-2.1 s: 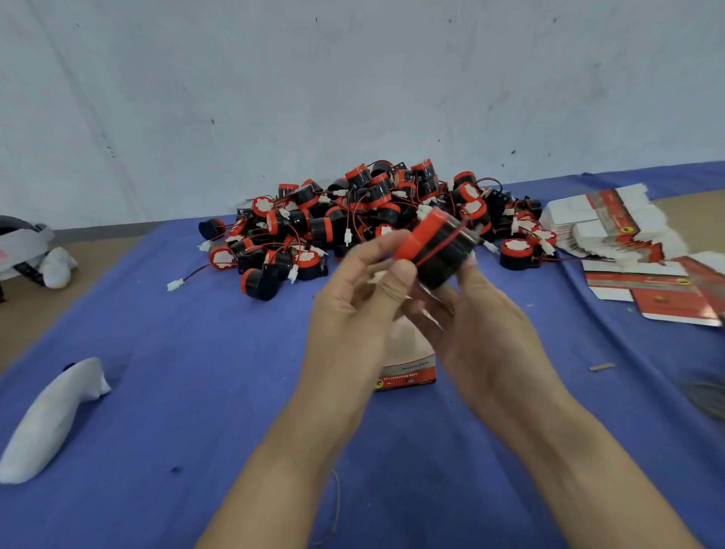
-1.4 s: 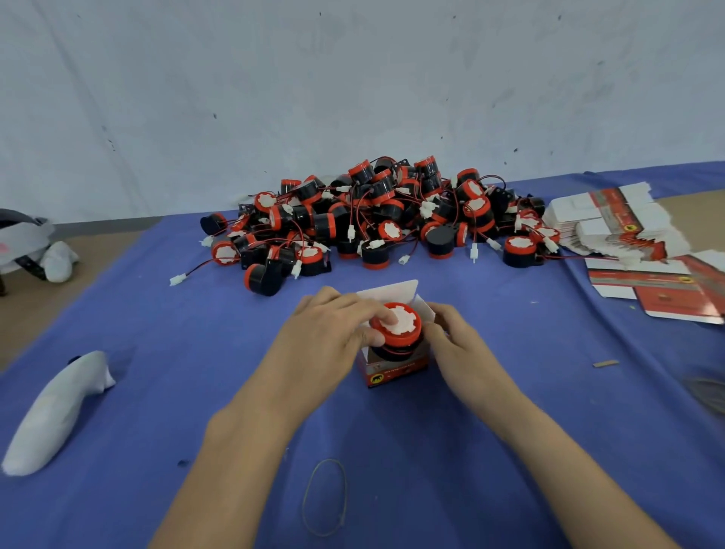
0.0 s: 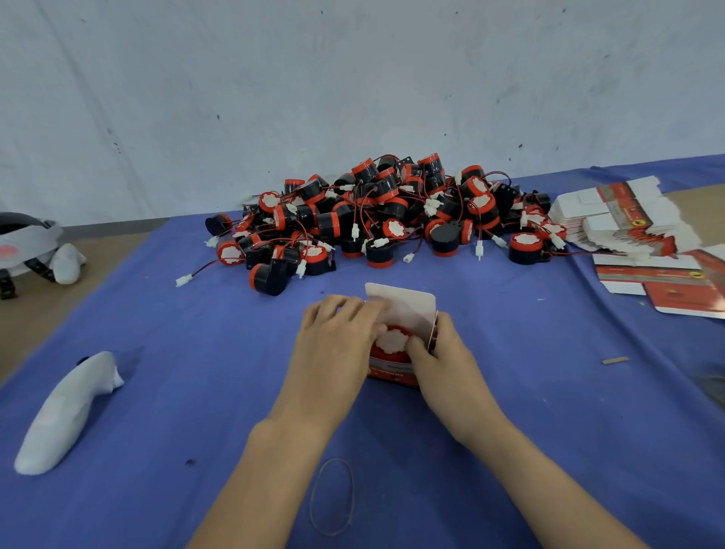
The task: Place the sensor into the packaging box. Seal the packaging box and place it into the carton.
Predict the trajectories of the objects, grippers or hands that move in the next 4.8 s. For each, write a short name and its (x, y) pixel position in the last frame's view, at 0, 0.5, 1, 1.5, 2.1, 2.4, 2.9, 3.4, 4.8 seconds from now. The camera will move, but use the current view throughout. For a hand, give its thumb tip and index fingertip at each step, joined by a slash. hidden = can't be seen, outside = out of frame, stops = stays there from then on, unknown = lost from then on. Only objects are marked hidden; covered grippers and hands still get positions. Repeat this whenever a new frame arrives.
red and black round sensor: (392, 342) (393, 342) (392, 345) (392, 344) (386, 355) (382, 361) hidden hidden hidden
left hand: (377, 328)/(381, 313) (352, 344)/(376, 307) (361, 337)/(380, 310) (357, 311)/(377, 304) (364, 323)/(351, 315) (342, 331)/(366, 328) (341, 348)/(379, 345) (381, 375)/(386, 352) (378, 322)/(389, 326)
right hand: (412, 337)/(409, 332) (414, 338)/(404, 327) (411, 338)/(402, 326) (410, 327)/(423, 297) (411, 327)/(410, 351) (411, 335)/(415, 306) (424, 339)/(392, 333) (393, 371)/(380, 351) (408, 325)/(389, 330)

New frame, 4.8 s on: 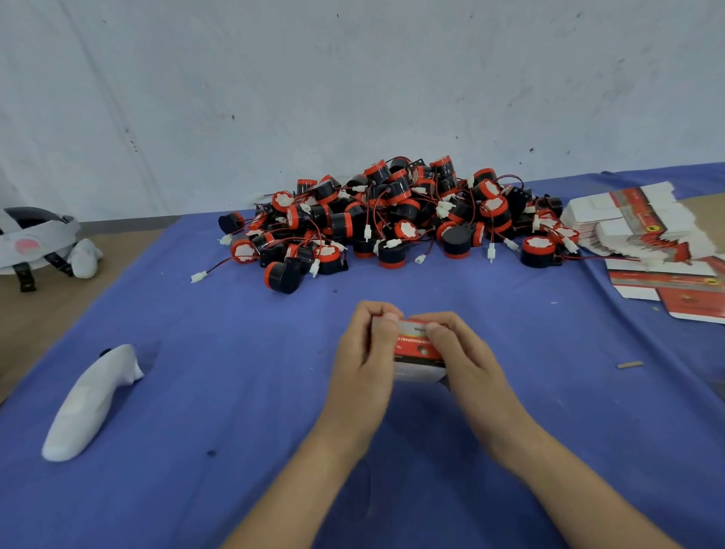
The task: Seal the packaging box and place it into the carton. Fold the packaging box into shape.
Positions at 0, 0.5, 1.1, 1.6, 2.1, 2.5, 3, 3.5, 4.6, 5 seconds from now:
red and white packaging box: (412, 349) (449, 333) outside hidden hidden hidden hidden hidden hidden hidden
red and white packaging box: (671, 286) (671, 286) (671, 286) (671, 286) (671, 286) (664, 287) (671, 285) (658, 273) (416, 341) (431, 330)
left hand: (398, 321)/(408, 325) (423, 293)/(441, 308) outside outside (437, 336)/(437, 326) (440, 336)/(442, 329) (439, 334)/(444, 327) (436, 313)/(444, 304) (420, 316)/(441, 303) (470, 327)/(464, 296)
right hand: (426, 325)/(408, 329) (462, 299)/(444, 311) outside outside (655, 301)/(674, 277) (660, 307)/(707, 305) (677, 305)/outside (709, 307)/outside (429, 317)/(451, 269) (450, 308)/(462, 248)

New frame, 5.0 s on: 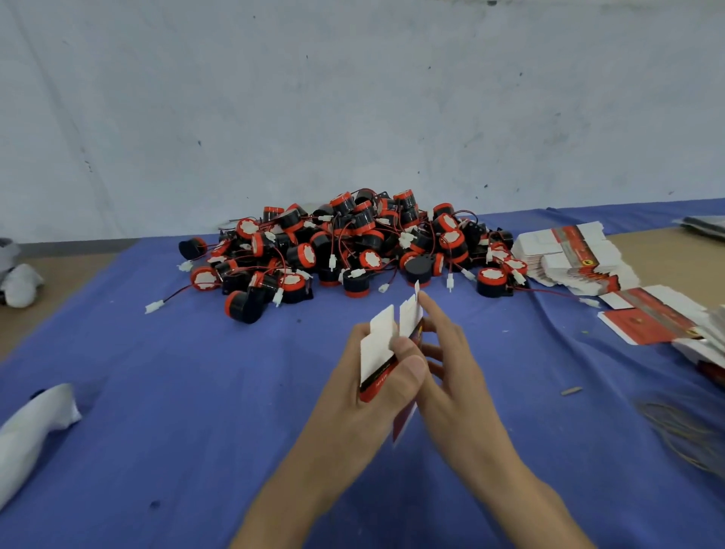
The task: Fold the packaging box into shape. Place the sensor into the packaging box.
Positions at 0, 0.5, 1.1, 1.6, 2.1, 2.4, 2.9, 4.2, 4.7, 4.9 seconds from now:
red and white packaging box: (391, 362) (377, 373) (380, 391) (404, 381) (399, 376) (409, 378) (397, 362) (392, 359) (390, 367) (390, 367)
red and black round sensor: (244, 306) (244, 306) (244, 306) (244, 306) (244, 306) (244, 306) (244, 306) (246, 303) (234, 259) (296, 268)
left hand: (422, 363)/(417, 333) (372, 336)/(374, 288) (378, 366)/(388, 352) (392, 327)/(419, 332) (402, 350)/(409, 335) (376, 337)/(417, 352) (379, 328)/(387, 305) (260, 309)/(223, 294) (241, 282)/(236, 235) (265, 300)/(298, 249)
right hand: (404, 344)/(417, 285) (402, 345)/(380, 314) (390, 368)/(373, 320) (410, 373)/(394, 340) (386, 378)/(404, 301) (412, 359)/(416, 295) (378, 405)/(405, 301) (403, 372)/(438, 292) (459, 291)/(459, 251) (453, 281)/(442, 252)

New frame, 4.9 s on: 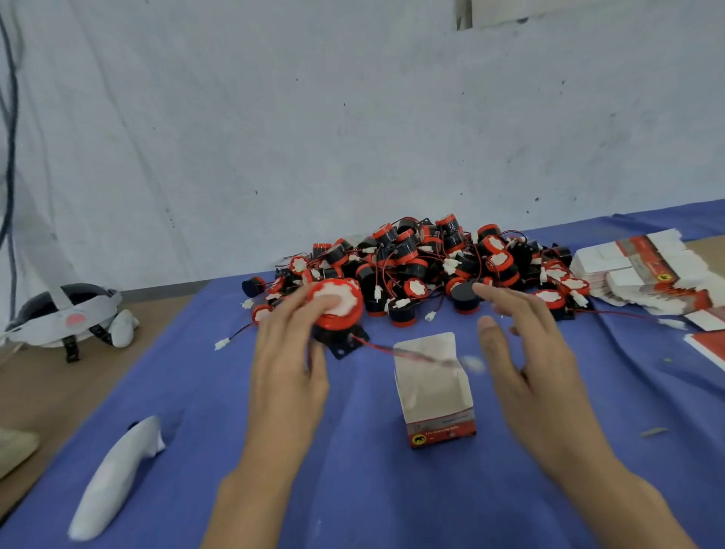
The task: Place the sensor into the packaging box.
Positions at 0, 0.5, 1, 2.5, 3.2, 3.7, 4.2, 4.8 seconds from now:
red and white packaging box: (435, 398) (435, 398) (435, 398) (435, 398) (409, 393) (417, 408) (423, 410) (423, 412)
red and black round sensor: (335, 310) (424, 338) (437, 356) (410, 347) (413, 395) (412, 403) stops
left hand: (309, 342)/(334, 296) (366, 326)/(400, 267) (386, 341)/(405, 334) (388, 339)/(392, 322) (395, 379)/(406, 371) (384, 405)/(386, 395) (395, 392)/(399, 377) (384, 411)/(413, 378)
right hand: (487, 319)/(473, 289) (444, 351)/(424, 308) (414, 383)/(425, 322) (495, 332)/(498, 290) (398, 426)/(414, 379) (419, 393)/(415, 376) (433, 392)/(441, 400) (431, 392)/(441, 398)

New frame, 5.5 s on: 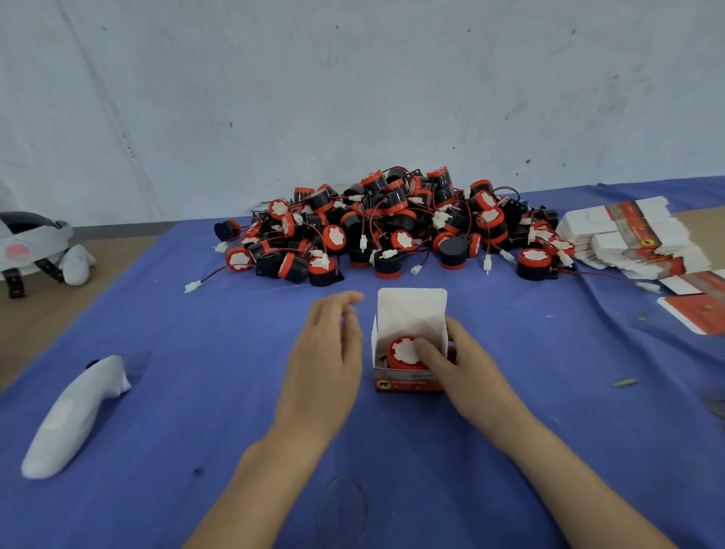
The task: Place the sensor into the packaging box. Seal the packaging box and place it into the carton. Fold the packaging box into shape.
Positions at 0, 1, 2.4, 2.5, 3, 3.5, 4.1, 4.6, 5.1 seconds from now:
red and white packaging box: (409, 358) (404, 367) (410, 369) (408, 370) (409, 370) (414, 368) (446, 346) outside hidden
left hand: (351, 313)/(366, 300) (374, 351)/(401, 352) (389, 380)/(407, 346) (388, 381)/(410, 353) (391, 381)/(409, 364) (403, 364)/(410, 349) (416, 307)/(436, 324) (661, 284)/(680, 301) outside
right hand: (415, 338)/(411, 322) (432, 355)/(402, 340) (428, 381)/(412, 353) (430, 381)/(421, 369) (435, 387)/(428, 380) (430, 371)/(428, 355) (468, 313)/(450, 328) outside outside

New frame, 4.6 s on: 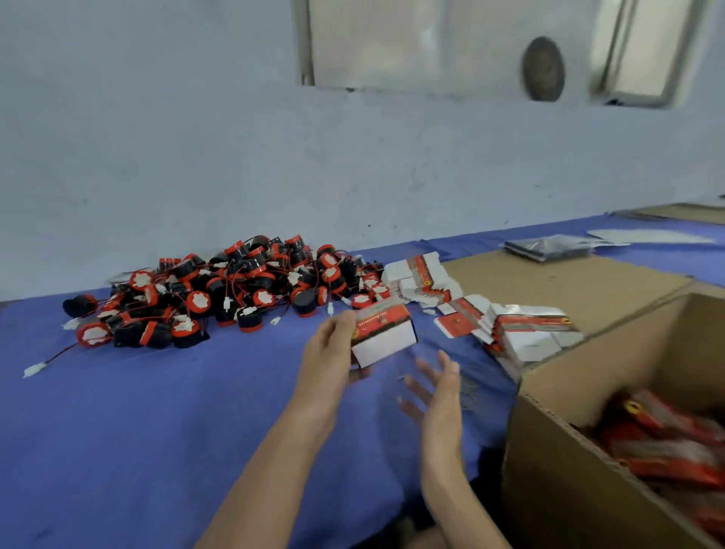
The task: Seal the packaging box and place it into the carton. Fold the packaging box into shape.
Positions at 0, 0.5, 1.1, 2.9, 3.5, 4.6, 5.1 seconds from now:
red and white packaging box: (464, 316) (464, 316) (464, 316) (472, 318) (376, 333) (293, 350) (268, 359)
red and white packaging box: hidden hidden hidden hidden (372, 368) (358, 337) (358, 337)
left hand: (354, 312)/(369, 320) (404, 276)/(420, 276) (248, 390)/(252, 396) (462, 309)/(463, 310) (366, 312)/(362, 316) (300, 335)/(293, 316) (260, 346)/(252, 319)
right hand: (443, 361)/(431, 344) (400, 393)/(400, 373) (319, 348)/(321, 337) (447, 338)/(439, 336) (437, 320)/(453, 314) (296, 320)/(284, 310) (274, 333)/(264, 322)

